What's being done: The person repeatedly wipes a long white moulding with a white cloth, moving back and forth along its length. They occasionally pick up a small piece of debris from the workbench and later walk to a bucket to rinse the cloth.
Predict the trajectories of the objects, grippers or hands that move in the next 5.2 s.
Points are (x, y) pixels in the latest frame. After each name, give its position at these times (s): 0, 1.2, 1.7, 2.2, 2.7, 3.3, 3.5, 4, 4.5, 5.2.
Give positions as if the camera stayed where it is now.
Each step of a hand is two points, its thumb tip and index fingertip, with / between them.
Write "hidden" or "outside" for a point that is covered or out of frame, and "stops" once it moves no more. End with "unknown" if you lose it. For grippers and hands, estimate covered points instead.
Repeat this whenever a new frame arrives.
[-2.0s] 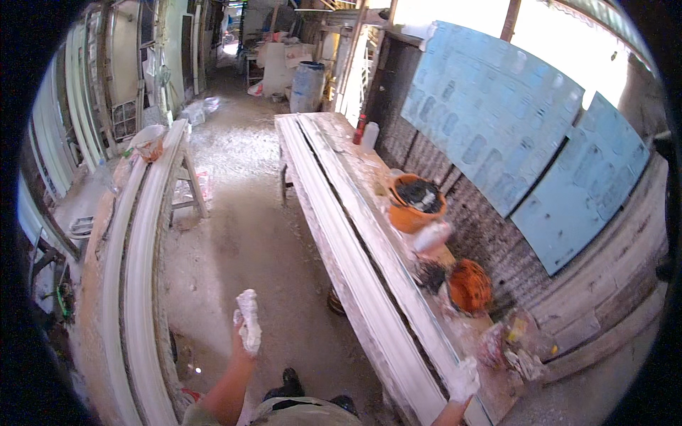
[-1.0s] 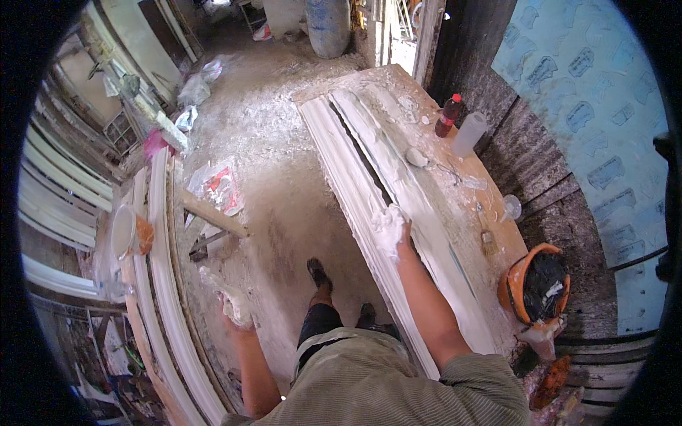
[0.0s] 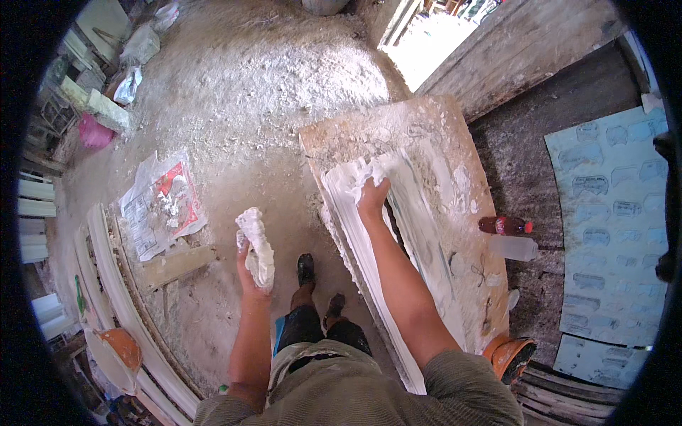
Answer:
plaster-coated profile scraper: (257, 248) (256, 237) (263, 228) (335, 169) (347, 169) (345, 165) (349, 176) (377, 245) (404, 323) (428, 383)
left hand: (246, 240)/(253, 233) (245, 230)/(251, 222) (252, 221)/(257, 213) (314, 177)/(311, 170) (330, 178)/(328, 167) (329, 175)/(328, 164) (334, 187)/(334, 177) (362, 254)/(362, 245) (392, 330)/(391, 323) (423, 395)/(425, 392)
right hand: (365, 177)/(372, 174) (390, 126)/(392, 116) (393, 102)/(390, 89) (375, 150)/(377, 139) (370, 170)/(374, 163) (368, 172)/(374, 163) (371, 184)/(378, 176) (399, 251)/(398, 237) (423, 325)/(428, 315) (439, 378)/(447, 370)

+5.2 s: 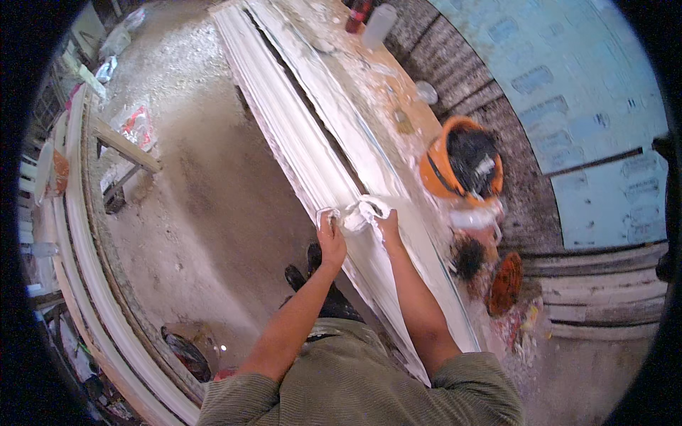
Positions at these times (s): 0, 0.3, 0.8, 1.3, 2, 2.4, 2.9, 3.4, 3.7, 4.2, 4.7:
plaster-coated profile scraper: (345, 212) (374, 263) (420, 336) (445, 376) (461, 402) (456, 406) (486, 411) (477, 375) (373, 335) (139, 205) (129, 146)
left hand: (335, 221)/(333, 211) (368, 276)/(366, 268) (416, 348)/(416, 343) (444, 387)/(443, 382) (454, 407)/(452, 402) (450, 417)/(451, 408) (482, 412)/(482, 402) (470, 382)/(464, 368) (370, 342)/(356, 328) (135, 210)/(137, 200) (124, 147)/(130, 142)
right hand: (368, 215)/(380, 207) (395, 262)/(405, 255) (433, 333)/(441, 324) (454, 371)/(463, 363) (471, 402)/(474, 397) (467, 408)/(466, 401) (483, 405)/(484, 399) (487, 359)/(486, 354) (463, 304)/(459, 305) (358, 143)/(349, 145) (266, 35)/(264, 38)

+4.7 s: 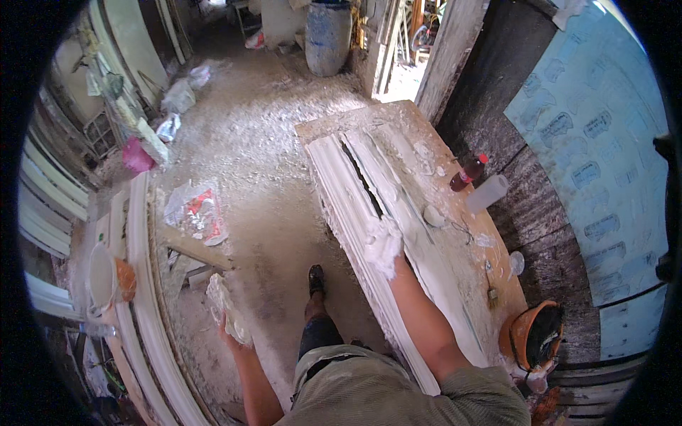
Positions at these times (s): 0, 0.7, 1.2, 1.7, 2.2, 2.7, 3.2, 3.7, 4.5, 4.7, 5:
plaster-coated profile scraper: (228, 310) (256, 195) (308, 148) (326, 146) (328, 150) (328, 154) (339, 178) (370, 243) (434, 369) (447, 396) (457, 419)
left hand: (223, 313)/(227, 303) (251, 192)/(249, 190) (300, 153)/(294, 150) (317, 148)/(312, 142) (313, 154)/(312, 149) (317, 159)/(315, 154) (326, 178)/(326, 173) (359, 250)/(359, 244) (425, 378)/(424, 373) (437, 402)/(437, 397) outside/(451, 425)
right hand: (388, 221)/(385, 223) (342, 159)/(347, 158) (333, 163)/(338, 161) (344, 149)/(350, 146) (340, 157)/(349, 154) (344, 160)/(348, 154) (356, 184)/(363, 179) (388, 247)/(393, 238) (449, 368)/(452, 359) (462, 399)/(464, 391) (467, 416)/(470, 407)

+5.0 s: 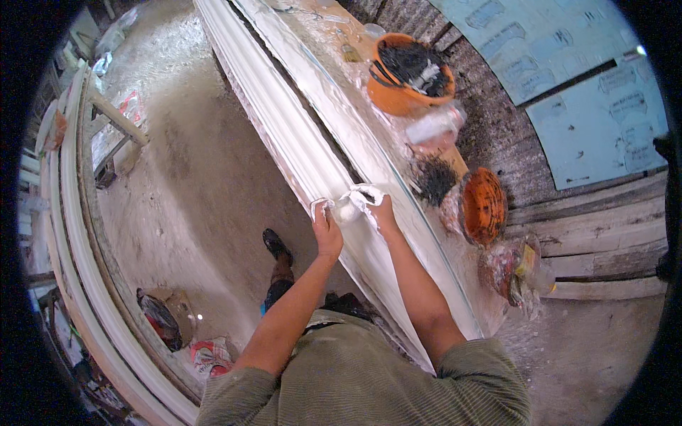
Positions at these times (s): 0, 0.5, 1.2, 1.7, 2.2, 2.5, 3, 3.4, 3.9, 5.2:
plaster-coated profile scraper: (339, 200) (406, 302) (446, 364) (446, 382) (487, 400) (477, 351) (193, 305) (125, 231) (87, 125) (101, 65)
left hand: (328, 210)/(327, 202) (395, 309)/(394, 300) (441, 373)/(437, 366) (443, 394)/(441, 384) (480, 403)/(477, 390) (472, 361)/(467, 343) (187, 307)/(190, 296) (120, 231)/(124, 219) (82, 130)/(89, 120) (95, 64)/(102, 64)
right hand: (357, 201)/(358, 189) (424, 305)/(424, 296) (456, 365)/(463, 355) (456, 380)/(455, 372) (462, 393)/(461, 386) (494, 362)/(486, 362) (440, 271)/(441, 270) (378, 186)/(380, 186) (296, 48)/(297, 49) outside

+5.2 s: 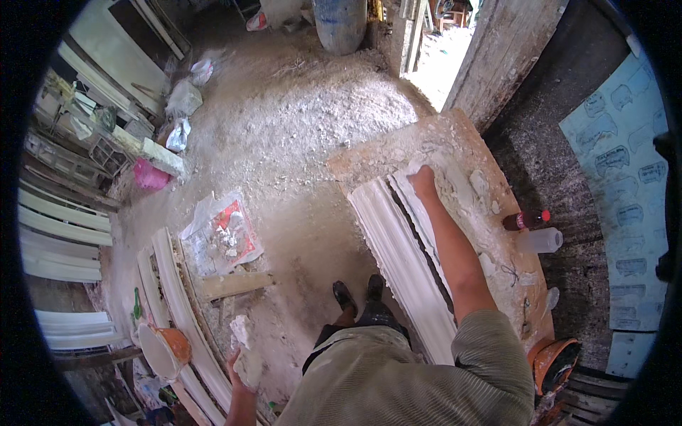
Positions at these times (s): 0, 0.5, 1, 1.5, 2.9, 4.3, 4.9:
plaster-coated profile scraper: (246, 350) (252, 321) (255, 311) (262, 304) (420, 237) (411, 180) (412, 184)
left hand: (234, 349)/(244, 341) (242, 325)/(250, 314) (246, 307)/(254, 296) (251, 302)/(260, 291) (415, 232)/(410, 217) (408, 183)/(395, 180) (411, 189)/(397, 186)
right hand: (406, 173)/(417, 173) (421, 185)/(432, 184) (462, 209)/(466, 202) (426, 267)/(430, 253) (453, 237)/(466, 229) (434, 224)/(440, 219) (464, 226)/(470, 223)

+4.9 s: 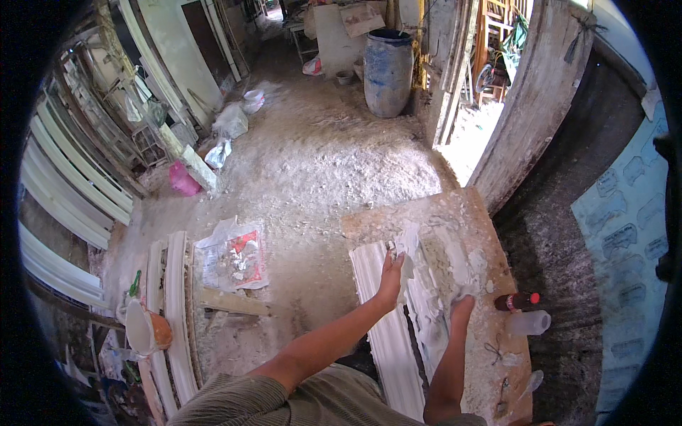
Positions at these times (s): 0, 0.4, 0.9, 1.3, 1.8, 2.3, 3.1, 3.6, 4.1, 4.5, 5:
plaster-coated profile scraper: (406, 252) (417, 273) (434, 277) (433, 273) (408, 270) (417, 273) (432, 272) (430, 273) (422, 250) (286, 299) (173, 303)
left hand: (403, 256)/(394, 252) (413, 273)/(416, 273) (434, 272)/(453, 277) (433, 272)/(446, 275) (405, 265)/(416, 266) (414, 271)/(427, 272) (425, 272)/(438, 276) (430, 274)/(434, 278) (417, 255)/(410, 246) (272, 277)/(280, 269) (178, 302)/(173, 303)
right hand: (455, 300)/(462, 298) (481, 293)/(479, 287) (448, 307)/(455, 300) (467, 310)/(477, 303) (471, 307)/(483, 302) (452, 313)/(468, 309) (462, 311)/(472, 303) (462, 310)/(470, 306) (445, 307)/(440, 301) (442, 284)/(451, 285) (455, 292)/(465, 291)

